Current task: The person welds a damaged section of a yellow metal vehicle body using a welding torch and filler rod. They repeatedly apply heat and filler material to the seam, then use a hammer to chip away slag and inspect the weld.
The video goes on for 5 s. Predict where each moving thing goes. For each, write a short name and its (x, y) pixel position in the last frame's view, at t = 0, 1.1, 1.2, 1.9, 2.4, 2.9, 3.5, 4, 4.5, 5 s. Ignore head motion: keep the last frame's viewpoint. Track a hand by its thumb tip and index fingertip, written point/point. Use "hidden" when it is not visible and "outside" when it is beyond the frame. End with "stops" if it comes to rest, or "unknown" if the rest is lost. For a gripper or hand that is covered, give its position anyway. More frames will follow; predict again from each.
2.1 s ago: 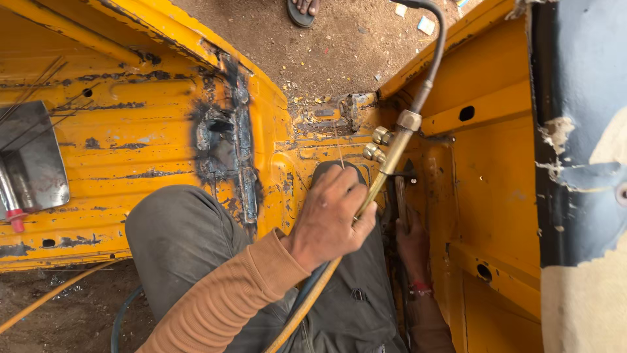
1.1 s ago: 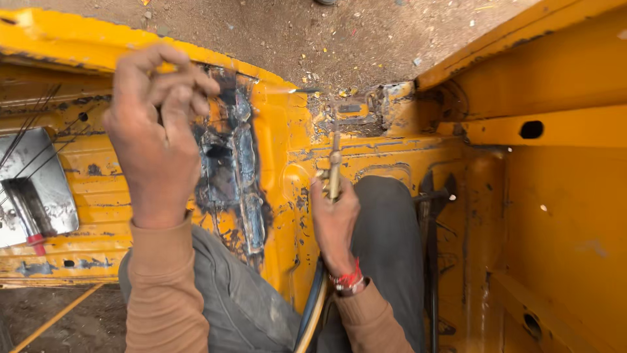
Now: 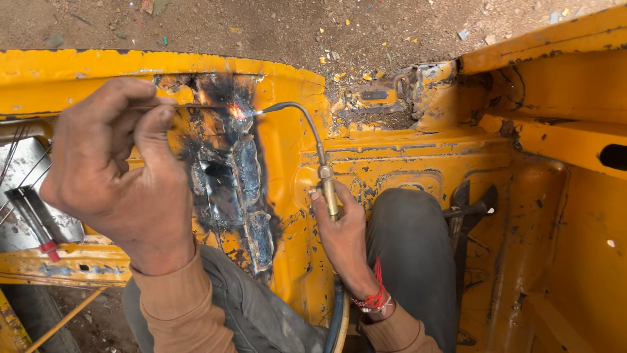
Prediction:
brass gas welding torch: (328, 188) (317, 192) stops
thin filler rod: (191, 106) (207, 112) (207, 113) (210, 114) (212, 114) stops
left hand: (157, 115)/(152, 94) (186, 122)/(189, 98) (189, 122)/(191, 100) (191, 123)/(197, 99) (193, 122)/(199, 100) (196, 123)/(201, 103) stops
right hand: (312, 191)/(316, 182) (299, 191)/(302, 186) (297, 191)/(300, 188) stops

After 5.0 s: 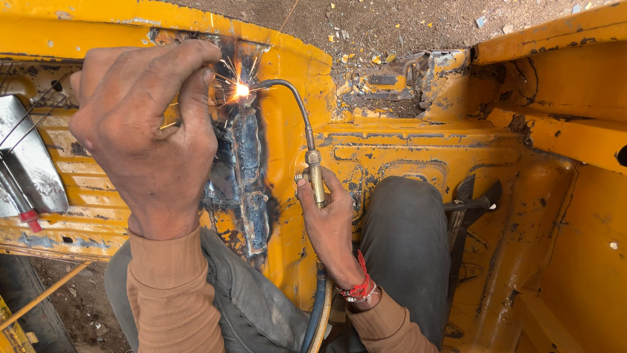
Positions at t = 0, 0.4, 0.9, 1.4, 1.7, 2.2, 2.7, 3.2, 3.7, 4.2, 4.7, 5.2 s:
left hand: (199, 87)/(208, 60) (199, 91)/(210, 62) (198, 92)/(212, 64) (200, 95)/(214, 68) (198, 97)/(214, 69) (197, 97)/(214, 71) (197, 99)/(216, 74) (198, 98)/(221, 72) stops
right hand: (298, 175)/(300, 170) (296, 175)/(300, 170) (296, 175)/(299, 169) (295, 175)/(299, 168) (293, 174)/(297, 166) (304, 183)/(313, 166) stops

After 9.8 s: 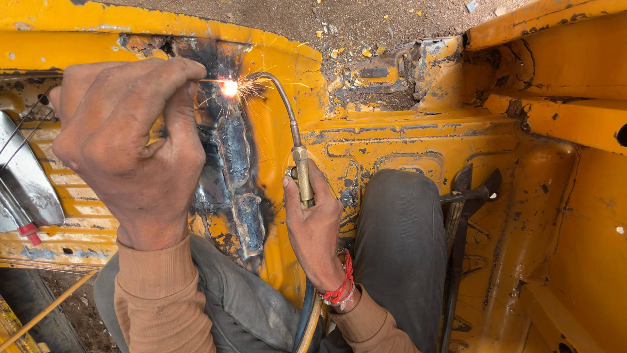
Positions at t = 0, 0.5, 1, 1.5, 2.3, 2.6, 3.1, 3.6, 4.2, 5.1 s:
brass gas welding torch: (303, 170) (302, 170) (301, 169) (300, 169) (298, 168) (297, 167) (299, 164) (294, 160) stops
thin filler rod: (206, 80) (206, 82) (207, 81) (208, 82) (211, 81) (212, 80) (214, 69) (215, 68) (215, 72) (220, 69)
left hand: (182, 102)/(195, 82) (181, 104)/(193, 82) (183, 103)/(194, 82) (185, 97)/(196, 82) (186, 96)/(197, 82) (184, 97)/(198, 83) (182, 99)/(198, 82) (186, 93)/(203, 80) (190, 91)/(205, 78) (192, 94)/(206, 75)
right hand: (287, 178)/(303, 155) (287, 181)/(303, 157) (286, 181)/(301, 158) (285, 181)/(300, 157) (284, 178)/(299, 157) (283, 177)/(299, 156) (285, 171)/(299, 158) (280, 170)/(290, 160) stops

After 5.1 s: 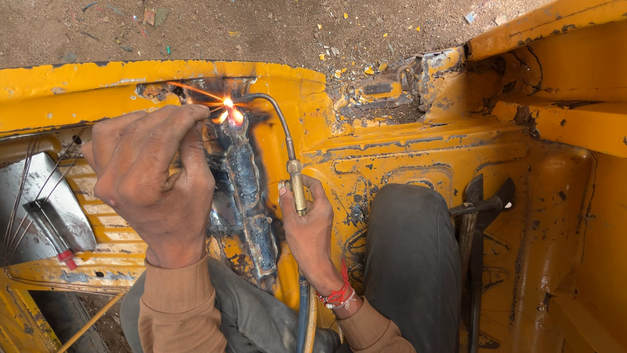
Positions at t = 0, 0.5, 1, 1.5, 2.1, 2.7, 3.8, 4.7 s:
left hand: (192, 132)/(201, 117) (191, 133)/(201, 118) (192, 132)/(201, 117) (198, 130)/(204, 116) (202, 126)/(206, 118) (204, 128)/(209, 116) (206, 126)/(212, 116) (205, 127)/(215, 114)

